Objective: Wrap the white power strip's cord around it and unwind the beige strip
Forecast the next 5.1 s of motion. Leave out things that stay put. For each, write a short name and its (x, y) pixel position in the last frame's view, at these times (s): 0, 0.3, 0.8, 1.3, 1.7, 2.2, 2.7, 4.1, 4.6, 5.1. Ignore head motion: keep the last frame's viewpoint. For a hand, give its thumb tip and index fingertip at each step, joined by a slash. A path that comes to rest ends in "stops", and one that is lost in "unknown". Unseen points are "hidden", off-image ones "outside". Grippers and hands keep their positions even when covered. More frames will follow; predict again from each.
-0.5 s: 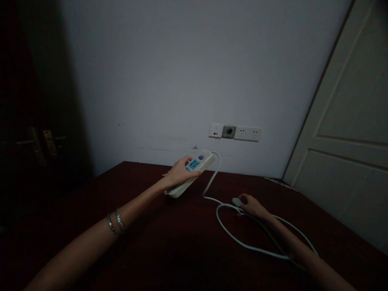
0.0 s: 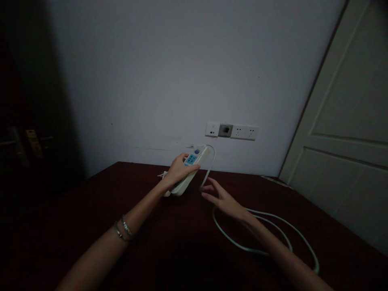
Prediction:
white power strip with blue sockets and cord: (190, 169) (175, 162) (194, 173) (212, 189) (214, 190) (187, 155) (187, 161) (201, 184) (197, 165) (188, 165)
left hand: (199, 165)/(192, 158) (183, 165)/(180, 154) (195, 181)/(207, 176) (209, 194)/(225, 184) (212, 196)/(228, 184) (192, 162)/(192, 143) (192, 168)/(197, 152) (202, 195)/(217, 176) (202, 177)/(205, 157) (194, 171)/(194, 156)
right hand: (205, 194)/(204, 179) (205, 186)/(203, 189) (201, 192)/(204, 199) (248, 155)/(247, 165) (235, 159)/(237, 171) (220, 175)/(222, 183) (206, 195)/(215, 203) (240, 165)/(241, 178) (218, 172)/(217, 179) (208, 190)/(207, 190)

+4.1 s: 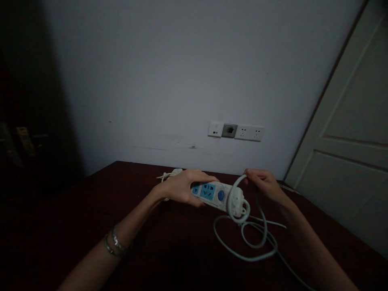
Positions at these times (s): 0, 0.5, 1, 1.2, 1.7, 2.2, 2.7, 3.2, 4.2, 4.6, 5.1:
white power strip with blue sockets and cord: (203, 192) (198, 170) (189, 168) (185, 168) (196, 182) (203, 192) (193, 170) (187, 172) (207, 202) (197, 189) (185, 161)
left hand: (204, 206)/(221, 184) (204, 185)/(207, 161) (195, 176)/(195, 158) (191, 175)/(194, 159) (197, 190)/(212, 185) (202, 203)/(220, 188) (198, 177)/(202, 159) (191, 179)/(198, 164) (202, 205)/(230, 198) (193, 193)/(219, 184) (185, 170)/(194, 148)
right hand: (248, 172)/(248, 186) (222, 178)/(220, 185) (210, 197)/(209, 197) (213, 197)/(213, 198) (221, 188)/(218, 190) (226, 179)/(219, 180) (214, 215)/(210, 207) (207, 219)/(208, 221) (235, 201)/(237, 202) (241, 176)/(221, 186) (215, 185)/(211, 188)

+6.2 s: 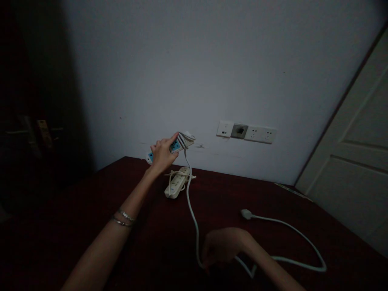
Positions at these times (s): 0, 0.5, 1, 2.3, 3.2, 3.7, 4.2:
white power strip with blue sockets and cord: (170, 148) (195, 169) (200, 172) (214, 184) (202, 174) (189, 165) (191, 167)
left hand: (177, 153)/(178, 134) (196, 175)/(211, 162) (203, 178)/(221, 168) (216, 194)/(227, 167) (205, 181)/(209, 165) (194, 170)/(197, 157) (195, 173)/(199, 159)
right hand: (210, 265)/(209, 278) (234, 243)/(243, 247) (239, 181)/(243, 177) (222, 203)/(217, 199) (221, 224)/(211, 214) (222, 215)/(210, 197) (224, 226)/(214, 227)

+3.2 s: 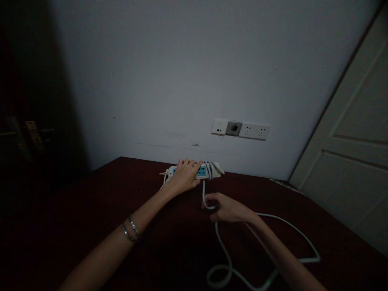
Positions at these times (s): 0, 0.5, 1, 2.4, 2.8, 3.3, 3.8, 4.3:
white power strip with blue sockets and cord: (195, 171) (182, 163) (184, 165) (216, 198) (211, 178) (197, 168) (194, 168) (187, 171)
left hand: (198, 179)/(202, 163) (188, 168)/(191, 155) (189, 171)/(192, 156) (215, 204)/(232, 193) (211, 188)/(222, 163) (203, 175)/(202, 159) (200, 174)/(198, 160) (192, 176)/(192, 163)
right hand: (213, 220)/(204, 211) (214, 211)/(203, 194) (215, 222)/(206, 223) (244, 178)/(238, 177) (227, 190)/(223, 192) (215, 208)/(209, 202) (223, 216)/(215, 208) (213, 218)/(207, 219)

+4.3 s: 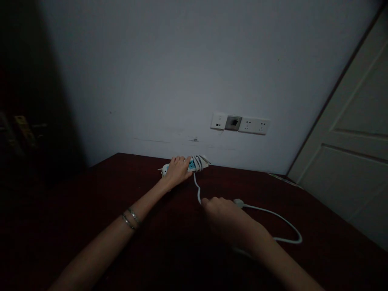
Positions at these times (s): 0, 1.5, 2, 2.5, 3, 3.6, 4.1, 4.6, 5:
white power strip with blue sockets and cord: (186, 166) (210, 176) (192, 161) (190, 170) (206, 190) (216, 197) (217, 198) (215, 196) (205, 185)
left hand: (191, 171)/(191, 158) (211, 186)/(221, 163) (197, 168)/(195, 151) (195, 176)/(197, 161) (212, 197)/(217, 186) (216, 206)/(227, 187) (217, 207)/(232, 183) (215, 206)/(228, 183) (207, 194)/(218, 172)
right hand: (211, 213)/(205, 213) (228, 183)/(219, 181) (224, 193)/(218, 186) (205, 206)/(201, 208) (219, 191)/(223, 192) (227, 185)/(230, 187) (226, 181)/(227, 184) (240, 170)/(232, 173) (251, 167)/(242, 179)

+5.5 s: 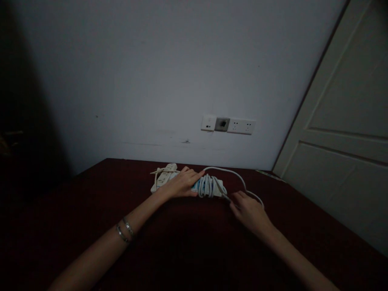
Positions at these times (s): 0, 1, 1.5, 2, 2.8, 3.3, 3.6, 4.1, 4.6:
white power strip with blue sockets and cord: (196, 185) (170, 168) (166, 181) (180, 184) (207, 203) (209, 220) (213, 225) (187, 185) (187, 188)
left hand: (197, 193)/(206, 171) (182, 159)/(181, 158) (176, 178)/(178, 174) (188, 181)/(194, 168) (208, 224)/(215, 181) (208, 237)/(213, 187) (212, 246)/(220, 198) (192, 196)/(190, 174) (190, 200)/(191, 177)
right hand: (233, 201)/(233, 201) outside unknown

